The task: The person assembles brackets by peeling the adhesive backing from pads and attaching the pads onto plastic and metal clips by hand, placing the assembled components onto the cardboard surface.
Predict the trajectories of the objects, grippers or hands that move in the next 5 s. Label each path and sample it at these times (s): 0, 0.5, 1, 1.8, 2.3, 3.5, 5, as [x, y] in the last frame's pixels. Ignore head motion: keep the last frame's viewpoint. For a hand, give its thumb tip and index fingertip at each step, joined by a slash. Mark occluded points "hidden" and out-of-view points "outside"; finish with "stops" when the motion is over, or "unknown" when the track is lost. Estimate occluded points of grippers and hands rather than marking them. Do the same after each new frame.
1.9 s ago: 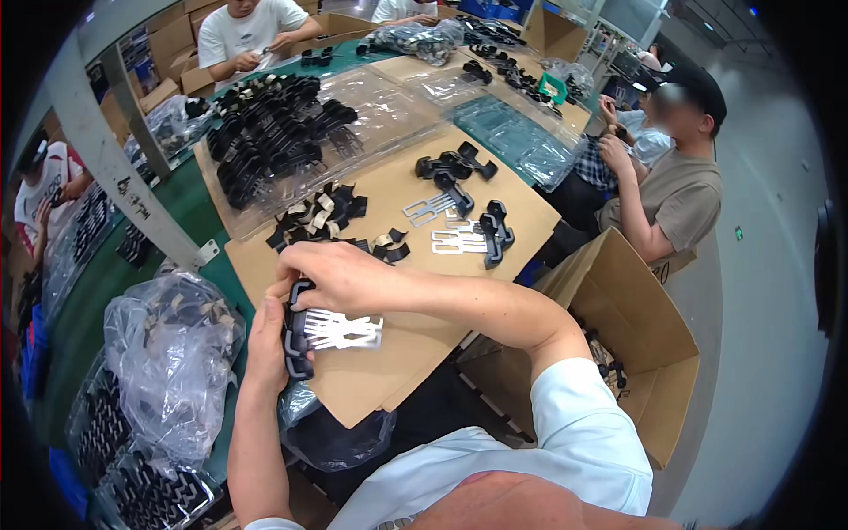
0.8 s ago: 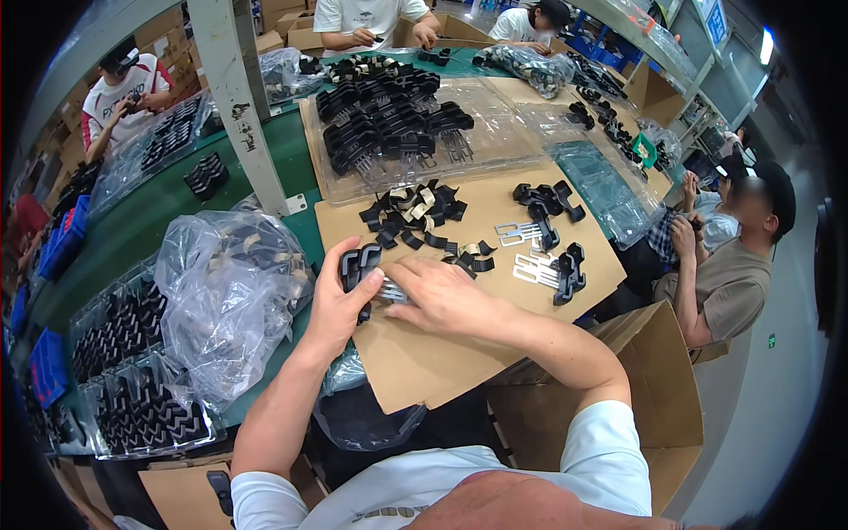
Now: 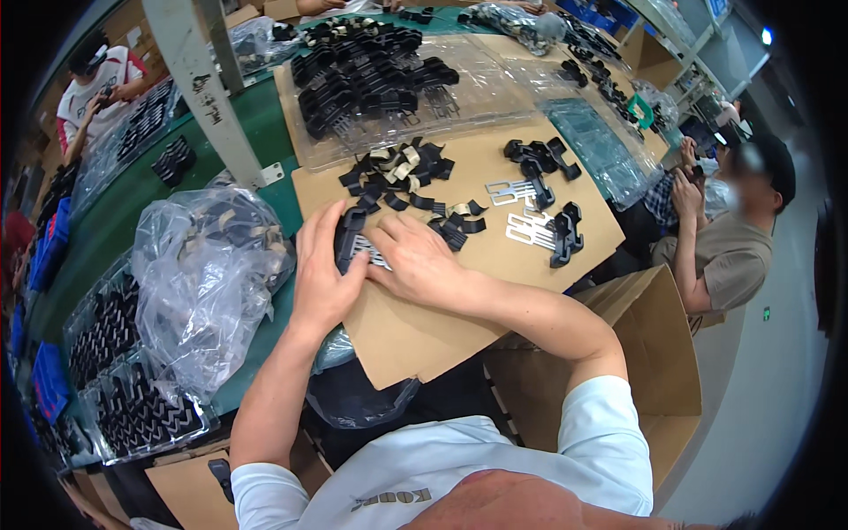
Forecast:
black clip bracket with metal prongs: hidden hidden hidden [402, 271] [395, 269] [375, 276] [375, 279]
bunch of black clip brackets with metal prongs: [355, 242] [358, 242] [353, 242] [351, 299] stops
black clip bracket with metal prongs: [527, 187] [524, 187] [527, 173] stops
black adhesive pad: hidden hidden hidden [442, 224] [423, 193] [389, 233] [382, 246]
left hand: [356, 256]/[347, 209] [338, 254]/[347, 218] [344, 244]/[345, 211] [380, 268]/[389, 233] [390, 273]/[400, 243] [376, 256]/[377, 250] [376, 259]/[375, 253]
right hand: [369, 266]/[372, 237] [538, 174]/[550, 173] [541, 167]/[542, 162] [447, 230]/[435, 210] [434, 200]/[427, 191] [392, 221]/[391, 211] [403, 241]/[400, 239]

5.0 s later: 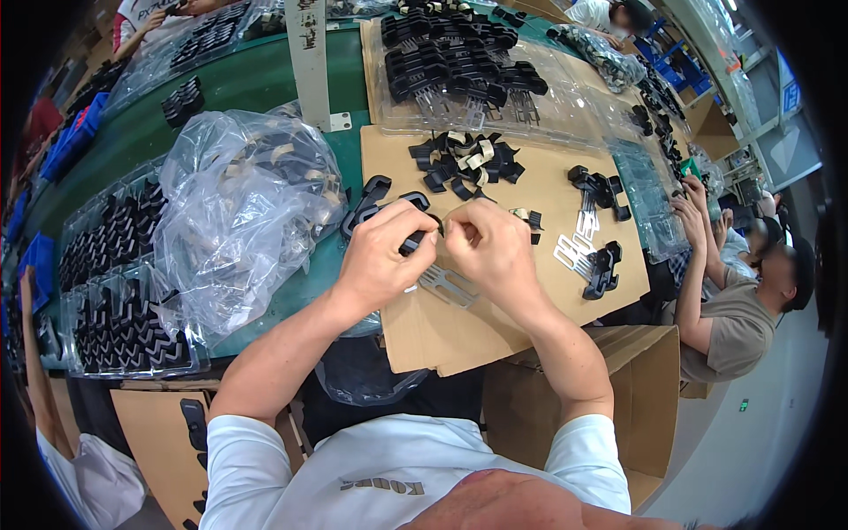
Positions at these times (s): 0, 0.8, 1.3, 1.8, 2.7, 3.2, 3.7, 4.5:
black clip bracket with metal prongs: [424, 258] [408, 224] [408, 234] [409, 235] [407, 237] [405, 232] [404, 225] [405, 253]
black adhesive pad: [440, 228] [413, 200] [416, 200] [417, 203] [422, 204] [419, 202] [417, 202] [464, 189]
left hand: [430, 240]/[432, 233] [399, 190]/[402, 194] [411, 197]/[415, 196] [414, 201]/[416, 202] [410, 208]/[411, 209] [405, 199]/[405, 200] [405, 198]/[406, 200] [407, 208]/[418, 193]
right hand: [462, 229]/[459, 226] [432, 345]/[422, 341] [379, 362]/[368, 349] [378, 359]/[366, 347] [479, 266]/[461, 255] [460, 304]/[455, 294] [483, 281]/[479, 265] [465, 194]/[455, 181]

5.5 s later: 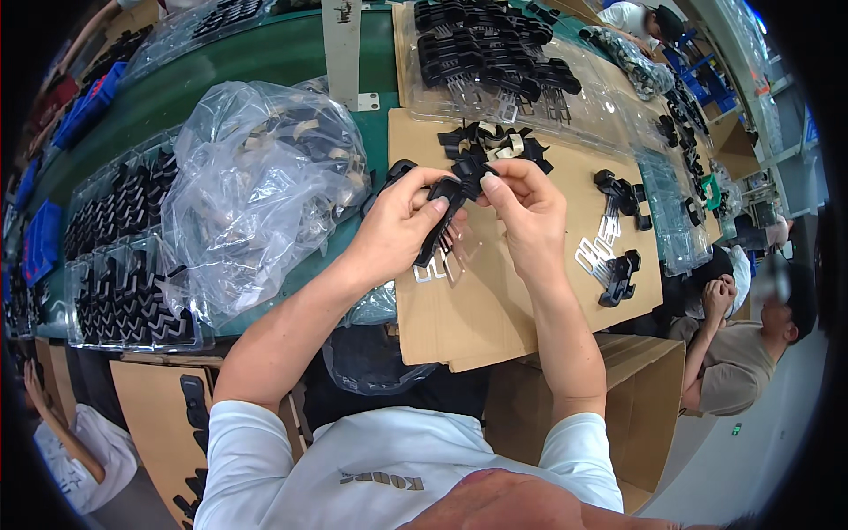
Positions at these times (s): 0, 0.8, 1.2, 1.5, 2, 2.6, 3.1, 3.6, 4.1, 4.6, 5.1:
black adhesive pad: [470, 175] [456, 185] [451, 185] [449, 185] [448, 185] [447, 185] [440, 192] [435, 187] [438, 184] [431, 185] [439, 181]
right hand: [486, 183]/[482, 166] [477, 190]/[473, 180] [466, 195]/[466, 182] [463, 198]/[462, 184] [466, 206]/[462, 183] [470, 216]/[461, 185] [471, 221]/[450, 186] [462, 221]/[446, 188] [474, 212]/[467, 166] [462, 221]/[460, 179] [458, 231]/[463, 186]

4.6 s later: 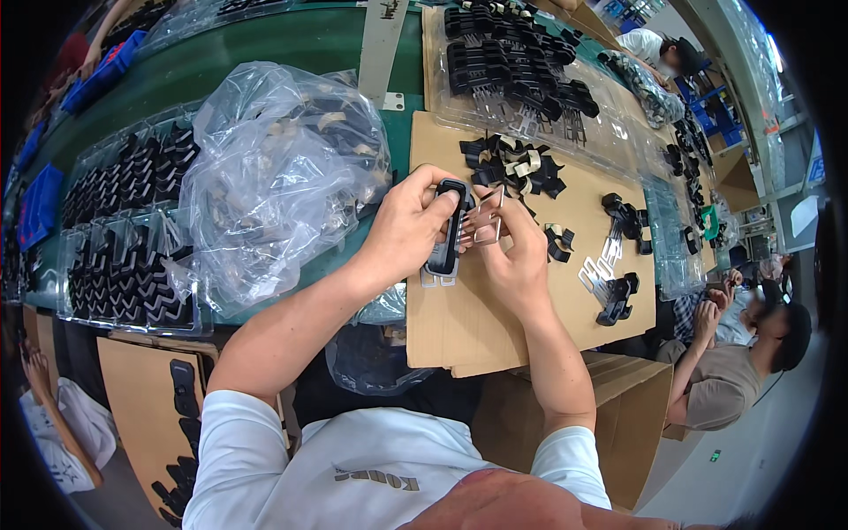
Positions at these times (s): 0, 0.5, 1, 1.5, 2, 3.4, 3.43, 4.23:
black clip bracket with metal prongs: [450, 229] [462, 225] [470, 230] [471, 237] [474, 239] [451, 257] [450, 260] [449, 213]
black adhesive pad: [450, 192] [460, 189] [468, 195] [466, 202] [471, 206] hidden hidden hidden
left hand: [451, 200]/[459, 188] [450, 200]/[464, 189] [456, 216]/[477, 185] [460, 223]/[472, 197] [459, 228]/[475, 206] [464, 263]/[473, 259] [464, 265]/[474, 261] [466, 218]/[465, 217]
right hand: [476, 230]/[479, 189] [474, 240]/[486, 196] [479, 251]/[494, 219] [479, 247]/[491, 208] [482, 255]/[491, 215] [481, 260]/[471, 245] [481, 259]/[471, 246] [533, 224]/[533, 210]

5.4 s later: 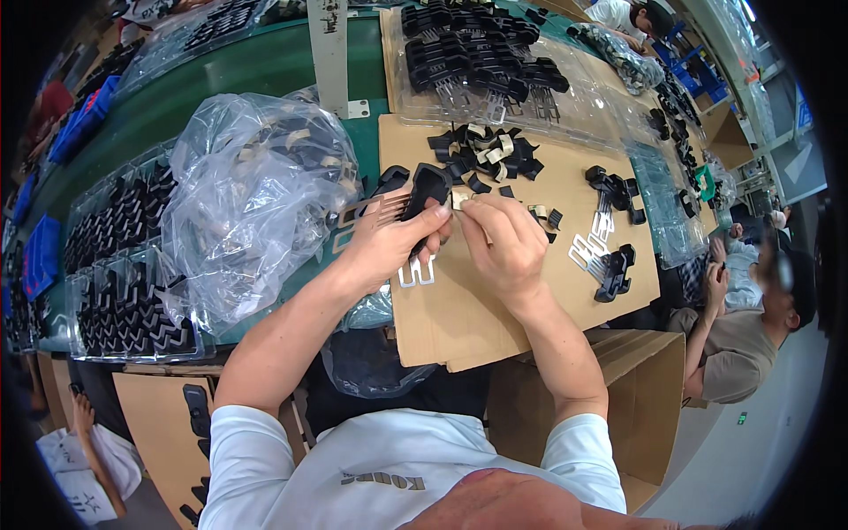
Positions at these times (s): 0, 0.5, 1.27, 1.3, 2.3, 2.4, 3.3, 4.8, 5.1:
black adhesive pad: [460, 200] [456, 204] [458, 216] [458, 217] [450, 218] [450, 219] [451, 219] [457, 189] [450, 190]
right hand: [463, 214]/[465, 207] [467, 215]/[467, 207] [464, 219]/[464, 211] [464, 219]/[464, 211] [462, 225]/[465, 221] [462, 226]/[465, 223] [465, 214]/[467, 213] [390, 353]/[376, 342] [438, 316]/[420, 303]

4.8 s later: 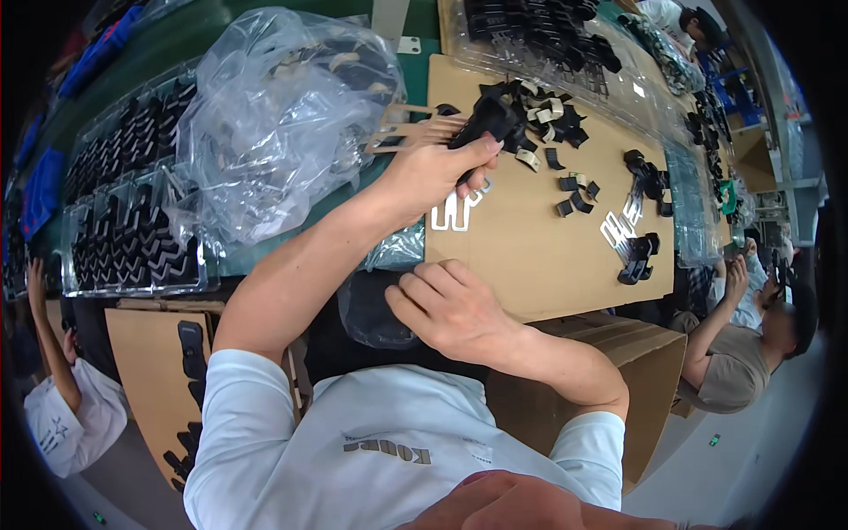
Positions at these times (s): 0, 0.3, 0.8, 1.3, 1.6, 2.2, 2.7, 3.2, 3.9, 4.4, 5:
black clip bracket with metal prongs: [470, 131] [462, 134] [465, 142] [473, 146] [475, 144] [474, 148] [476, 147] stops
black adhesive pad: [511, 139] [503, 139] [524, 145] [519, 148] [511, 125] [499, 129] [500, 128] [498, 129] [498, 131] [497, 133] [499, 125]
left hand: [498, 139]/[495, 157] [490, 144]/[490, 162] [487, 153]/[496, 147] [470, 156]/[489, 116] [468, 159]/[493, 120] [470, 161]/[497, 126] [469, 164]/[499, 126] [470, 162]/[496, 128] [468, 164]/[495, 130] [474, 155]/[492, 129] [473, 152]/[489, 123]
right hand: [413, 301]/[400, 287] [473, 267]/[458, 250] [529, 157]/[522, 136] [529, 155]/[529, 134] [514, 149]/[519, 142] [507, 142]/[512, 139] [505, 145]/[511, 144] [505, 144]/[509, 139] [505, 145]/[505, 139] [498, 163]/[499, 140] [507, 165]/[512, 123]

